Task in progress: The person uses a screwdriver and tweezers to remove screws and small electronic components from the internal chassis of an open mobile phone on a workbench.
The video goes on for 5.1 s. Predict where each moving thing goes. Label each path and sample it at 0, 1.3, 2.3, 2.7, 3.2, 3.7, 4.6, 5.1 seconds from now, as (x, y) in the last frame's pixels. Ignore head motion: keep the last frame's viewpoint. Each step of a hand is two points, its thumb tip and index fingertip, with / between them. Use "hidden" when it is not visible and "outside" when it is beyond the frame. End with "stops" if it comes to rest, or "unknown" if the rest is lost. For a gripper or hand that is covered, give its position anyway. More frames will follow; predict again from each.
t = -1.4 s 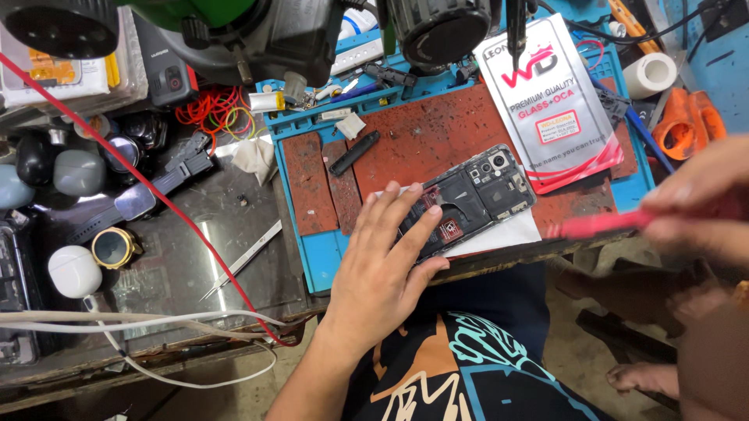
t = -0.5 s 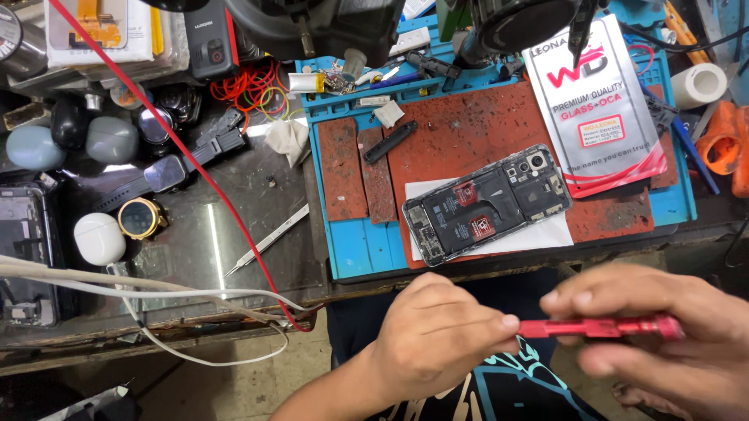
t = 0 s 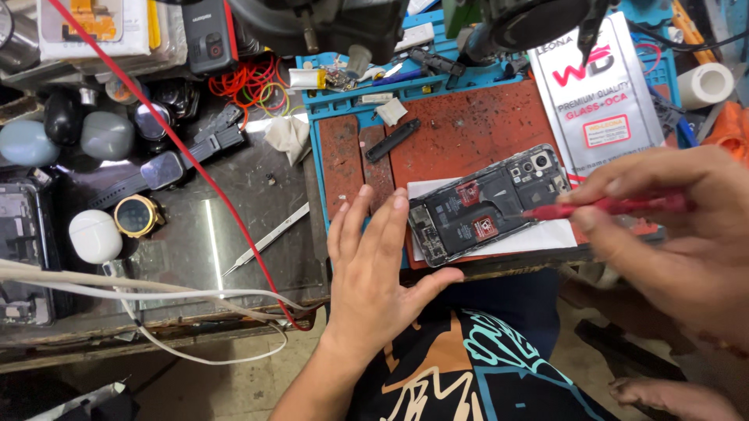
red precision screwdriver: (609, 206) (572, 176) (600, 156) (488, 196) (459, 178) (466, 167) hidden hidden
open black mobile phone: (488, 205) (486, 201) (489, 201) (475, 205) (469, 209) (462, 212) (458, 223) (451, 227)
left hand: (459, 274)/(400, 199) (458, 267)/(427, 209) (452, 270)/(408, 198) (449, 270)/(393, 195) unknown
right hand: (591, 212)/(622, 178) (568, 187)/(588, 179) (586, 170)/(600, 118) (477, 212)/(481, 178) (450, 198)/(458, 166) (450, 196)/(471, 171) (454, 223)/(444, 190) (456, 224)/(449, 199)

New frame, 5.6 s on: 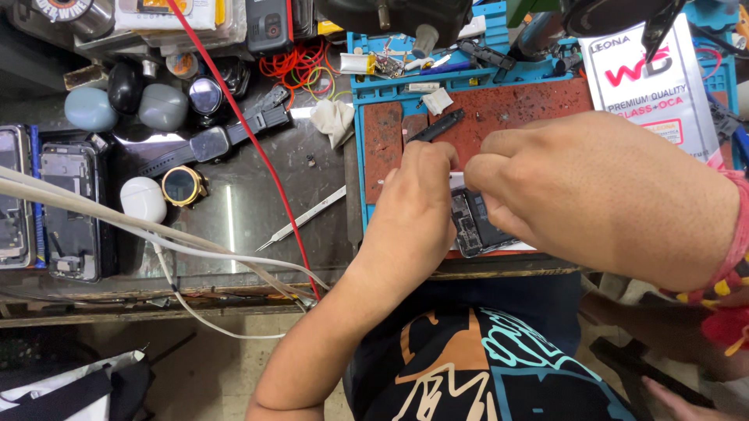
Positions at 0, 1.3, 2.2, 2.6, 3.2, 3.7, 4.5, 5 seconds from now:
red precision screwdriver: hidden (470, 188) (467, 185) (475, 184) (470, 186) (452, 194) hidden hidden
open black mobile phone: (486, 225) (485, 219) (481, 218) (487, 218) (483, 220) (464, 228) (470, 231) (471, 226)
left hand: (436, 203)/(453, 162) (442, 204)/(442, 180) (439, 215)/(449, 188) (429, 212)/(450, 198) (426, 225)/(440, 201) (433, 245)/(420, 235) (466, 272)/(416, 247) (465, 266)/(425, 235)
right hand: (497, 208)/(510, 194) (489, 208)/(485, 181) (485, 203)/(489, 179) (489, 203)/(488, 175) (484, 207)/(503, 181) (472, 215)/(485, 191) (475, 212)/(497, 194) (485, 221)/(477, 193)

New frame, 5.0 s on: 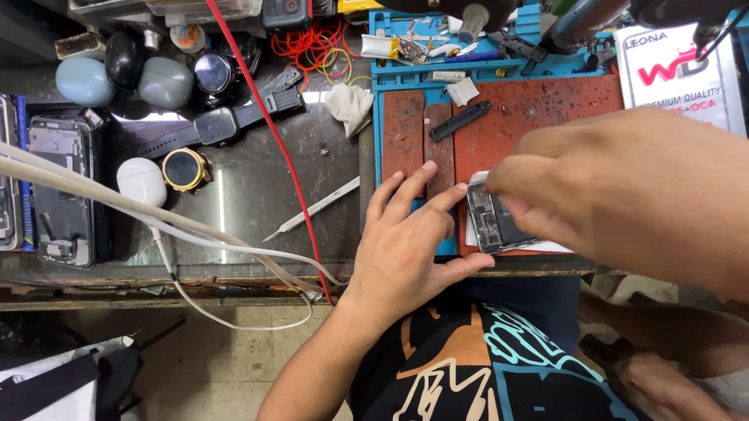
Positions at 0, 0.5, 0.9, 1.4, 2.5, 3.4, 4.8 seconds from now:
red precision screwdriver: hidden (492, 189) (509, 208) (495, 211) hidden (510, 170) hidden
open black mobile phone: (496, 222) (496, 221) (499, 214) (488, 220) (483, 222) (537, 211) (546, 176)
left hand: (486, 263)/(448, 229) (487, 262)/(469, 214) (485, 261)/(447, 225) (484, 258)/(442, 229) (485, 258)/(444, 229) (493, 179)/(483, 162) (480, 250)/(476, 187)
right hand: (516, 218)/(508, 189) (509, 211)/(511, 183) (520, 231)/(519, 200) (512, 238)/(507, 203) (528, 251)/(492, 209) (542, 198)/(531, 171) (544, 257)/(521, 226)

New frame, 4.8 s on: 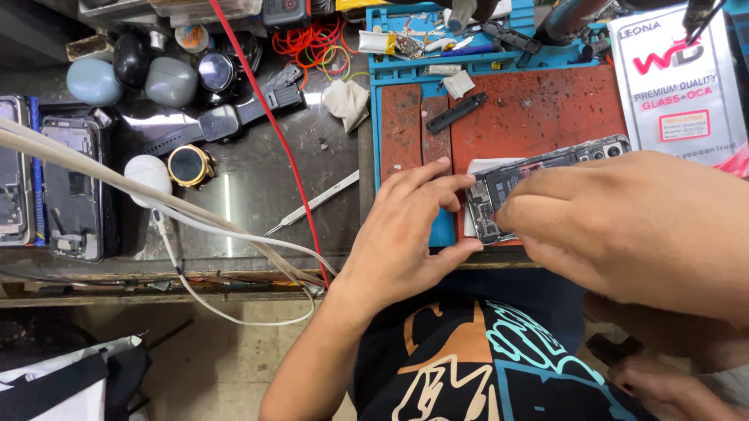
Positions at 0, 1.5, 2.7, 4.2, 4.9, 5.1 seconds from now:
open black mobile phone: (538, 173) (504, 183) (512, 180) (543, 174) (547, 179) (552, 176)
left hand: (475, 248)/(468, 185) (475, 248)/(463, 187) (475, 220)/(476, 188) (481, 244)/(460, 199) (479, 250)/(459, 213) (477, 250)/(460, 216)
right hand: (539, 254)/(515, 224) (512, 255)/(483, 209) (532, 248)/(524, 215) (537, 278)/(517, 239) (537, 272)/(516, 232) (526, 281)/(504, 236)

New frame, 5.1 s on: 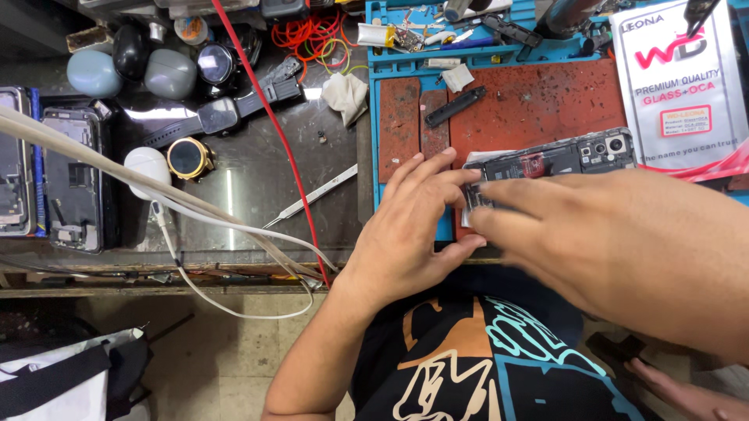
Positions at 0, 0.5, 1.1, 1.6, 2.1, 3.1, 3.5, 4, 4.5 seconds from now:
red precision screwdriver: hidden hidden hidden hidden (498, 203) (586, 156) (574, 212) (588, 191) (545, 193)
open black mobile phone: (548, 167) (548, 175) (547, 162) (544, 167) (511, 172) (543, 185) (537, 181) (540, 174) (527, 165)
left hand: (474, 241)/(457, 207) (476, 241)/(456, 208) (470, 238)/(460, 204) (474, 238)/(473, 203) (481, 209)/(472, 188) (449, 142)/(449, 123) (473, 226)/(443, 201) (479, 239)/(447, 202) (478, 237)/(445, 203)
right hand: (523, 270)/(501, 227) (545, 278)/(514, 236) (535, 274)/(497, 230) (545, 269)/(512, 238) (542, 236)/(520, 210) (577, 173)/(573, 150) (556, 237)/(549, 209) (576, 196)/(588, 177) (515, 209)/(533, 179)

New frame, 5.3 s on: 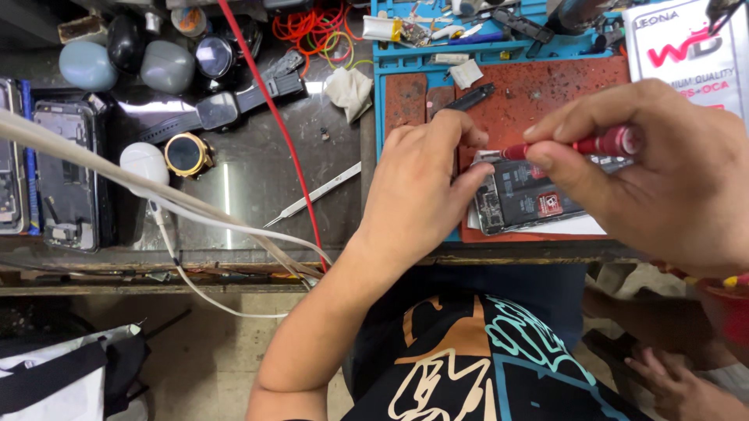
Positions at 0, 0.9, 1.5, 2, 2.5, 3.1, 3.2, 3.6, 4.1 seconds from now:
red precision screwdriver: (570, 146) (570, 133) (534, 154) (548, 197) (568, 133) (547, 143) (555, 147) (548, 144) (531, 155)
open black mobile phone: (548, 191) (548, 185) (521, 198) (511, 205) (536, 189) (532, 193) (529, 193) (539, 191) (523, 196)
left hand: (489, 170)/(472, 138) (463, 145)/(468, 131) (472, 206)/(443, 176) (476, 208)/(447, 181) (475, 206)/(446, 186) (475, 207)/(445, 187) (475, 207)/(446, 187) (477, 207)/(452, 185) (478, 207)/(454, 181)
right hand: (539, 154)/(576, 126) (536, 143)/(576, 115) (504, 175)/(522, 143) (527, 211)/(529, 189) (537, 151)/(575, 104) (520, 172)/(548, 126) (523, 178)/(546, 142) (527, 170)/(539, 145) (522, 182)/(521, 138)

